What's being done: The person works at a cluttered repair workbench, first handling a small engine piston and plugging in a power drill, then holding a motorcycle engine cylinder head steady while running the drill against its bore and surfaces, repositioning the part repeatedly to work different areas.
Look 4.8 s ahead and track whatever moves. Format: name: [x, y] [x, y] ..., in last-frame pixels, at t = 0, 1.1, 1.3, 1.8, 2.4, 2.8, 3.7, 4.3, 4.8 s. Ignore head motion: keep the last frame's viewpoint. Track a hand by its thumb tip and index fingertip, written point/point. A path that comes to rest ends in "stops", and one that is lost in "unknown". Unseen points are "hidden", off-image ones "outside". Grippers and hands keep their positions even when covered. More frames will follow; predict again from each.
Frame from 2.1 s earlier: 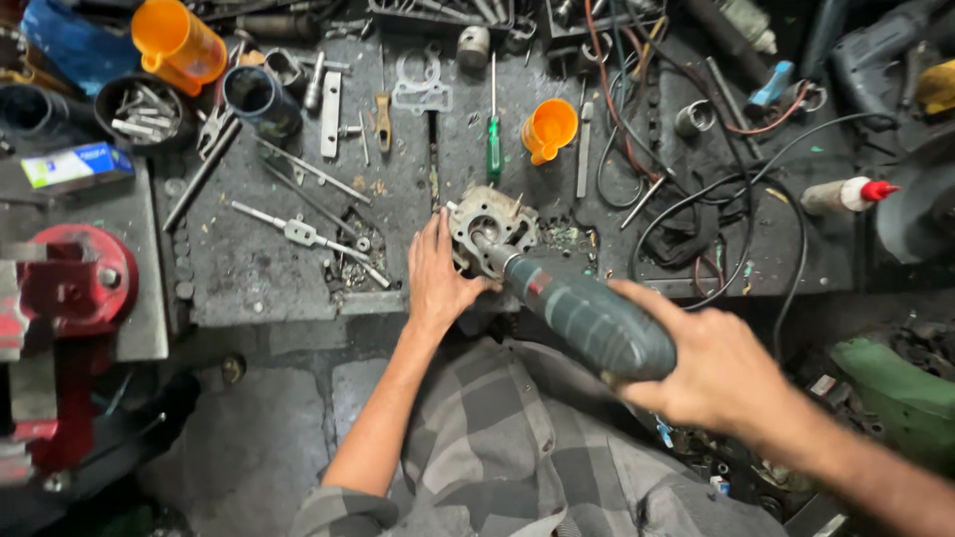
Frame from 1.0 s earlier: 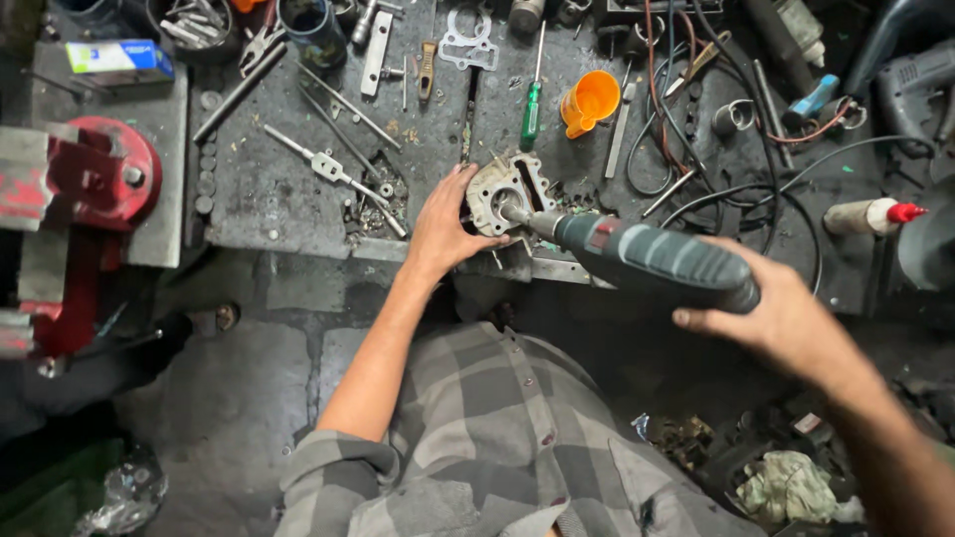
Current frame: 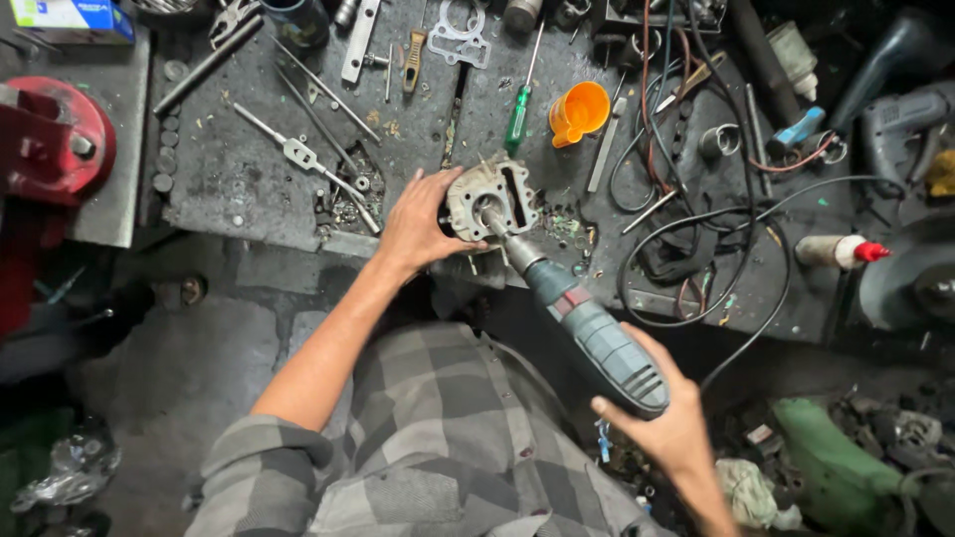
metal engine cylinder head: [491, 203] [494, 205] [496, 201] [505, 200] [497, 192] [462, 185] [461, 203] [469, 204] [471, 205]
dark green corded power drill: [594, 331] [578, 327] [585, 322] [598, 246] [567, 197] [671, 306] [620, 268] [630, 234] [605, 275]
left hand: [484, 249]/[458, 166] [496, 254]/[454, 177] [498, 252]/[459, 174] [508, 246]/[467, 171] [502, 235]/[466, 157] [450, 220]/[444, 140] [456, 146]/[470, 158] [463, 161]/[483, 175] [469, 170]/[486, 181]
right hand: [594, 405]/[624, 331] [597, 417]/[616, 306] [609, 413]/[620, 290] [653, 316]/[634, 194] [608, 265]/[604, 155] [704, 374]/[717, 321] [664, 328]/[664, 287] [653, 289]/[664, 206] [608, 340]/[632, 242]

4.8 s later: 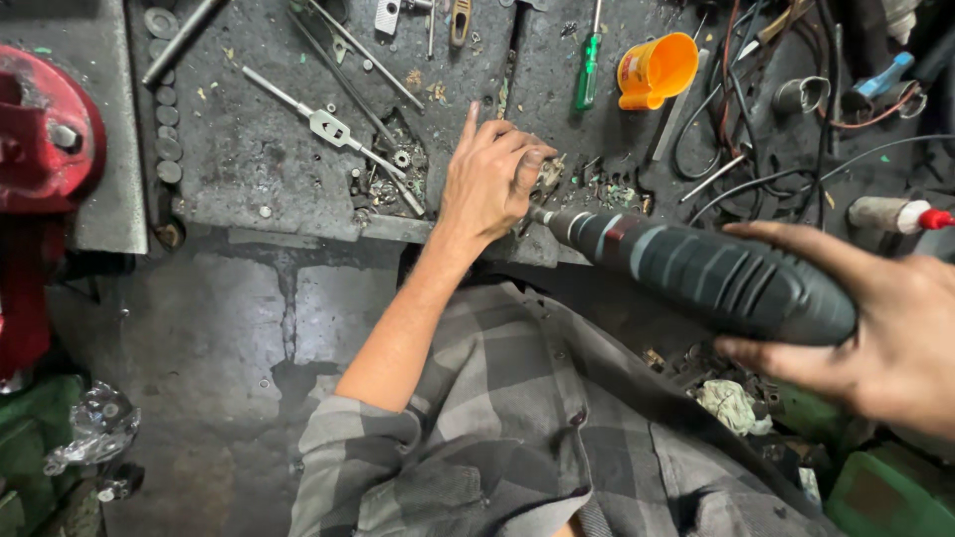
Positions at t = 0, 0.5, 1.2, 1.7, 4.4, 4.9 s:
metal engine cylinder head: [537, 185] [536, 181] [534, 178] [527, 172] [494, 156] [494, 131]
dark green corded power drill: [709, 277] [679, 312] [637, 335] [614, 325] hidden hidden
left hand: [542, 148]/[550, 154] [534, 132]/[546, 144] [533, 124]/[545, 139] [526, 111]/[532, 123] [492, 177]/[547, 86] [518, 114]/[465, 56]
right hand: [716, 352]/[739, 240] [708, 409]/[721, 270] [685, 449]/[680, 297] [644, 413]/[663, 307] unknown

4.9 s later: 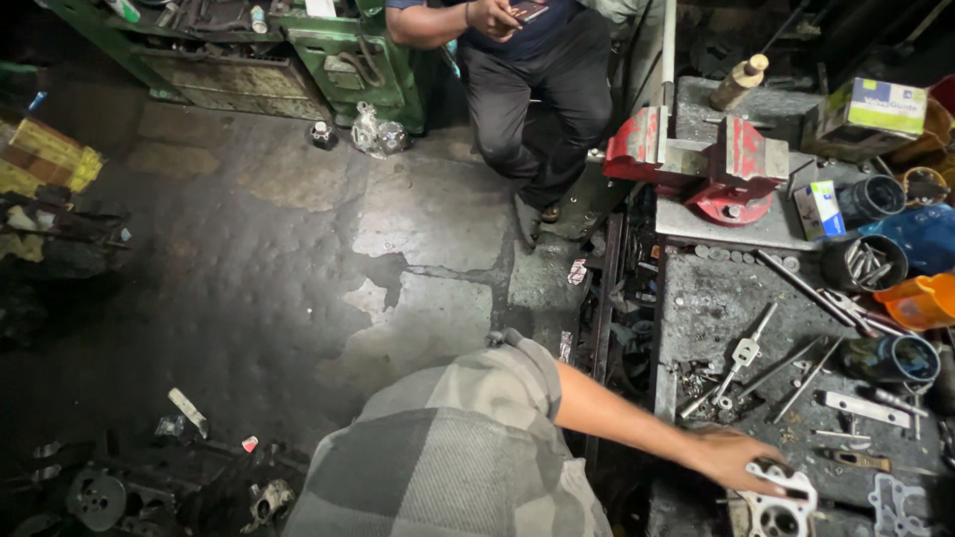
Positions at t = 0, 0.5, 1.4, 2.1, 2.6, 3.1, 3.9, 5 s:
metal engine cylinder head: [776, 500] [774, 519] [773, 517] [787, 523] [777, 520] [758, 518] stops
left hand: [821, 524]/[827, 474] outside outside outside [815, 534]/[831, 535] [784, 516]/outside outside [803, 536]/outside

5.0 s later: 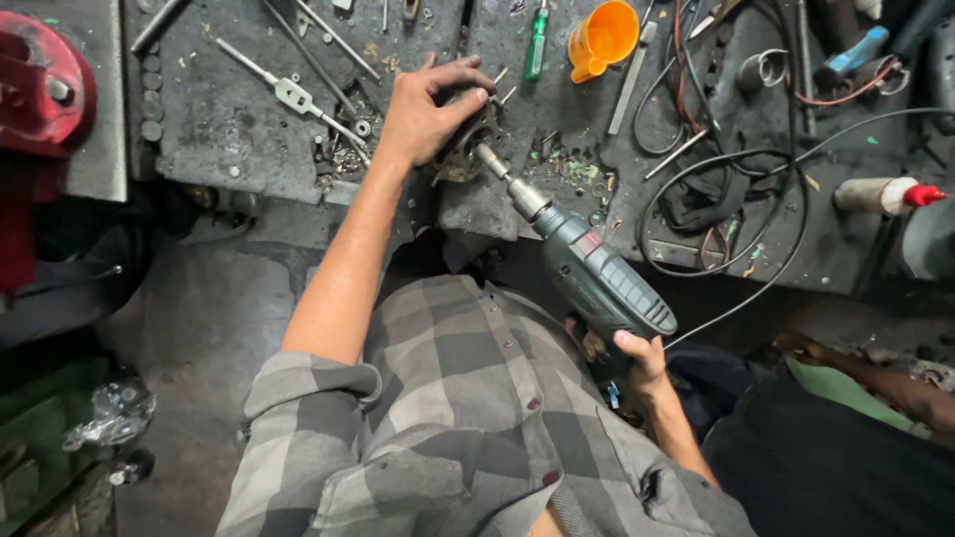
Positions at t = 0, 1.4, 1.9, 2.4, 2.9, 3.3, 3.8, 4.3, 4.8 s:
metal engine cylinder head: [469, 139] [465, 143] [463, 142] [464, 143] [464, 139] [465, 139] [469, 133] [470, 127] [471, 119]
dark green corded power drill: [597, 276] [601, 276] [595, 275] [600, 272] [593, 271] [578, 280] [562, 257] [546, 192] [641, 169]
left hand: [481, 97]/[485, 82] [479, 106]/[484, 91] [479, 106]/[484, 91] [481, 104]/[487, 90] [485, 92]/[489, 78] [483, 92]/[489, 77] [473, 68]/[488, 74] [445, 39]/[484, 57] [475, 59]/[466, 38]
right hand: [621, 340]/[594, 327] [630, 330]/[599, 314] [620, 332]/[596, 310] [618, 332]/[601, 310] [610, 335]/[594, 318] [584, 343]/[598, 295] [560, 328]/[601, 246] [568, 275]/[594, 145] [653, 240]/[686, 149]

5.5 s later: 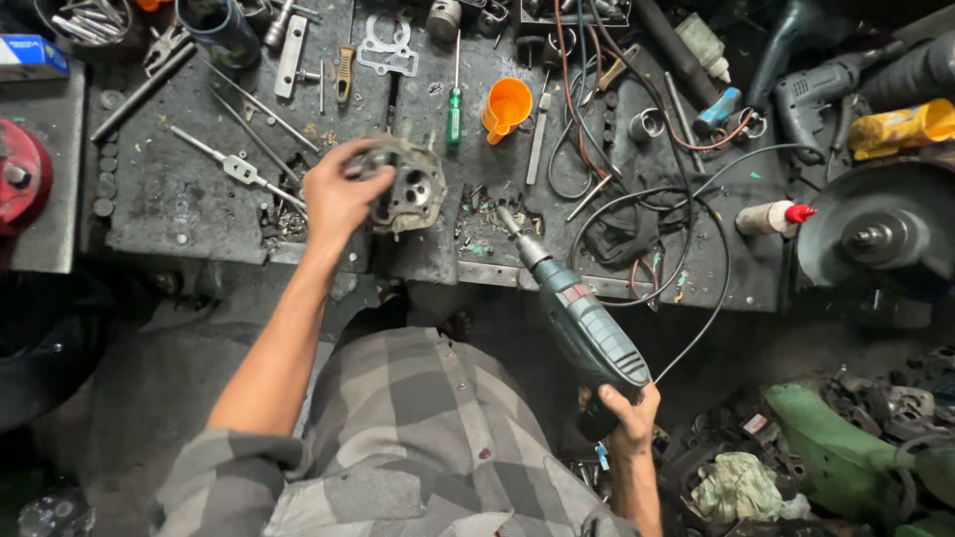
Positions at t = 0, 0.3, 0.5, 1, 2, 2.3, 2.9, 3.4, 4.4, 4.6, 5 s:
metal engine cylinder head: [400, 189] [423, 212] [413, 214] [406, 216] [404, 216] [417, 215] [402, 211] [416, 204] [427, 216] [424, 216] [432, 219]
dark green corded power drill: [588, 328] [573, 311] [572, 289] [591, 276] [568, 102] [446, 69] [483, 278] [550, 302] [566, 296] [577, 305] [595, 319]
left hand: [389, 174]/[373, 148] [406, 257]/[375, 230] [394, 246]/[359, 200] [399, 282]/[378, 181] [408, 280]/[357, 166] [406, 268]/[358, 160] [387, 267]/[362, 150] [418, 225]/[348, 195] [414, 270]/[414, 165] [405, 265]/[416, 165] [408, 266]/[426, 166]
right hand: [607, 391]/[607, 362] [603, 380]/[587, 343] [608, 354]/[591, 327] [642, 337]/[609, 313] [607, 55]/[640, 119] [441, 37]/[499, 34] [494, 353]/[498, 236] [578, 358]/[583, 304] [612, 364]/[601, 278] [622, 377]/[615, 288] [631, 380]/[639, 311]

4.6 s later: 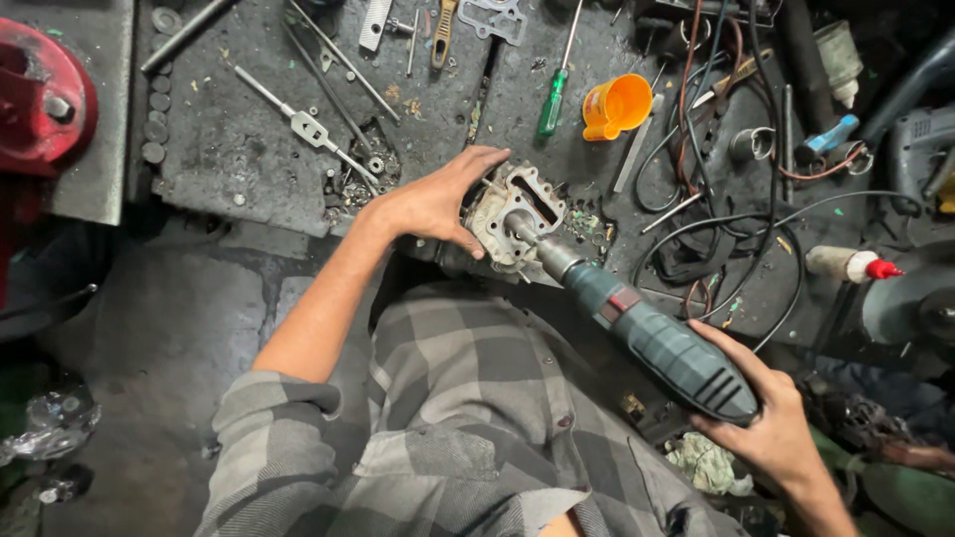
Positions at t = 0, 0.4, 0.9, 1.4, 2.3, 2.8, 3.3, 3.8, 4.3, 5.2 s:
metal engine cylinder head: [513, 216] [519, 219] [529, 222] [528, 216] [493, 191] [493, 195] [481, 205] [475, 197] stops
dark green corded power drill: [657, 337] [666, 349] [665, 325] [639, 260] [672, 348] [643, 361] [635, 331] [624, 327] [638, 315] [643, 323]
left hand: [475, 257]/[507, 151] [478, 259]/[514, 152] [490, 258]/[531, 163] [493, 254]/[529, 159] [469, 264]/[443, 217] [452, 230]/[492, 152] [483, 204]/[478, 144] [457, 124]/[475, 131] [475, 145]/[476, 132] [466, 147]/[461, 132]
right hand: [694, 421]/[702, 330] [700, 424]/[712, 350] [697, 399]/[700, 306] [685, 339]/[670, 205] [709, 425]/[698, 390] [676, 434]/[657, 395] [686, 415]/[658, 364] [668, 410]/[666, 332] [686, 390]/[691, 337] [699, 408]/[697, 326]

